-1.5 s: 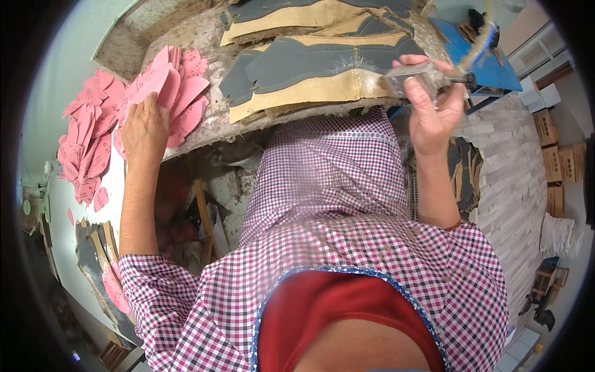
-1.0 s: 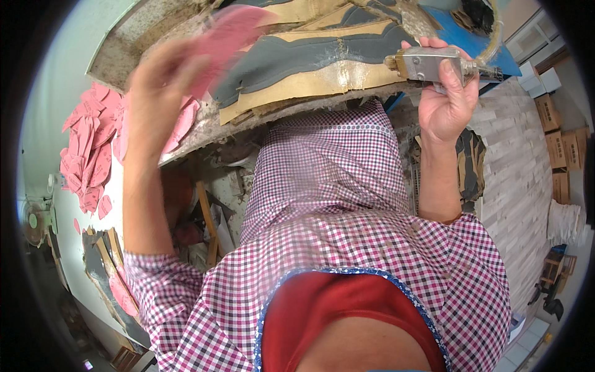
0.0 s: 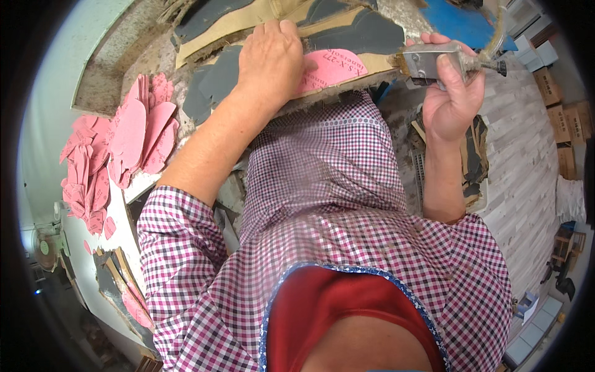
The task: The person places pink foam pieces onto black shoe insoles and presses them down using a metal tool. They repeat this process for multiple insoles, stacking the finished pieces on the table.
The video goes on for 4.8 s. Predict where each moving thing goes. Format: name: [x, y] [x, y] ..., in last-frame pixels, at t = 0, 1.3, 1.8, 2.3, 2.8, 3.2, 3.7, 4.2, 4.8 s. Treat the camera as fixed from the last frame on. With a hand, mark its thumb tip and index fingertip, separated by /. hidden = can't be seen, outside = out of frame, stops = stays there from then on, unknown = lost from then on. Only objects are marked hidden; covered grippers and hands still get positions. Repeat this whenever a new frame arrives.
metal glue spray gun: [432, 61] [417, 5] [299, 5] [408, 23] [390, 31] [473, 47] [357, 66] [434, 38] [430, 23]
pink half-oval foam piece: [327, 70] [330, 71] [315, 76] [332, 69] [333, 68] hidden hidden hidden hidden
black and tan shoe panel: [302, 58] [307, 59] [298, 66] [308, 58] [304, 58] outside [302, 49] [300, 53] [300, 54]
left hand: [307, 60]/[286, 37] [236, 82]/[233, 67] [240, 81]/[235, 68] [240, 79]/[236, 66] [246, 79]/[240, 57] outside [248, 103]/[253, 89] [234, 112]/[250, 97] [243, 106]/[256, 90]
right hand: [442, 56]/[455, 43] [394, 3]/outside [279, 17]/outside [395, 19]/[419, 5] [387, 27]/[410, 7] [498, 53]/[507, 30] [357, 70]/[379, 32] [420, 31]/[439, 23] [441, 15]/[452, 6]

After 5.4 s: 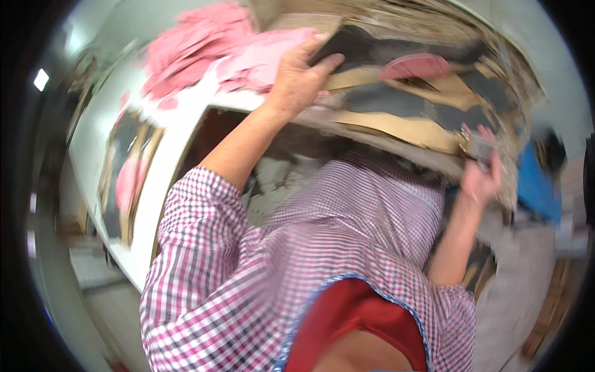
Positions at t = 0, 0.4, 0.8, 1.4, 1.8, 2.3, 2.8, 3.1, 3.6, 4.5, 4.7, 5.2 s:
metal glue spray gun: [479, 146] [488, 154] [493, 155] [489, 159] [492, 147] [482, 146] [510, 179] [505, 182] [506, 174] [501, 160] [515, 140] [464, 97]
pink half-oval foam piece: [416, 67] [125, 103] [106, 154] [124, 184] stops
black and tan shoe panel: [404, 58] [114, 102] [102, 153] [116, 174] stops
pink half-oval foam piece: hidden hidden hidden [301, 47] [299, 41] [296, 49] [440, 132] [435, 136] [437, 134] [432, 134] [435, 135] [423, 132]
black and tan shoe panel: [409, 112] [409, 112] [409, 112] [409, 112] [409, 112] [409, 112] [409, 112] [409, 112] [409, 112] [420, 115] [425, 116] [410, 115]
left hand: [342, 58]/[342, 40] [91, 162]/[87, 155] [92, 178]/[90, 178] [291, 72]/[284, 52] [298, 64]/[291, 53] [283, 36]/[285, 28] [439, 124]/[433, 116] [433, 127]/[428, 119] [428, 120]/[433, 93] [372, 100]/[364, 89] [376, 96]/[369, 84] [379, 103]/[379, 82]
right hand: [496, 150]/[488, 131] [507, 156]/[498, 142] [512, 161]/[504, 147] [505, 162]/[502, 147] [494, 152]/[512, 142] [475, 148]/[495, 138] [522, 183]/[530, 176] [515, 184]/[524, 178] [509, 172]/[523, 171] [505, 157]/[520, 154] [516, 137]/[531, 137] [450, 92]/[477, 84]

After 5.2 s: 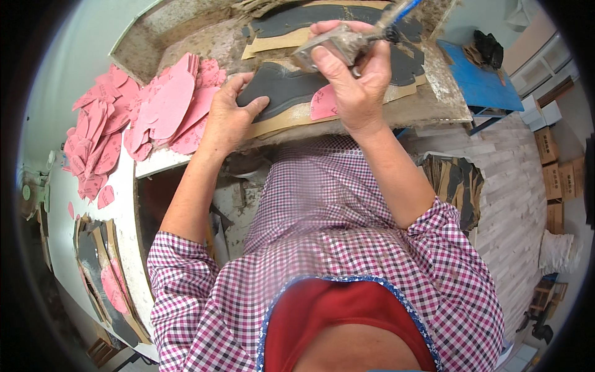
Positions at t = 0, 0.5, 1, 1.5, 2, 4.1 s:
metal glue spray gun: [337, 48] [421, 68] [414, 82] [466, 105] [432, 93] [413, 86]
pink half-oval foam piece: [327, 102] [346, 100] [345, 97] hidden hidden [84, 258]
black and tan shoe panel: [311, 90] [325, 86] [326, 84] [348, 86] [350, 89] [84, 263]
left hand: [268, 100]/[260, 79] [267, 104]/[260, 81] [262, 96]/[256, 73] [283, 103]/[310, 100] [279, 120]/[295, 112] [87, 307]/[79, 312]
right hand: [316, 53]/[346, 26] [413, 62]/[432, 53] [412, 80]/[436, 65] [485, 111]/[497, 91] [432, 89]/[443, 80] [431, 73]/[418, 59]

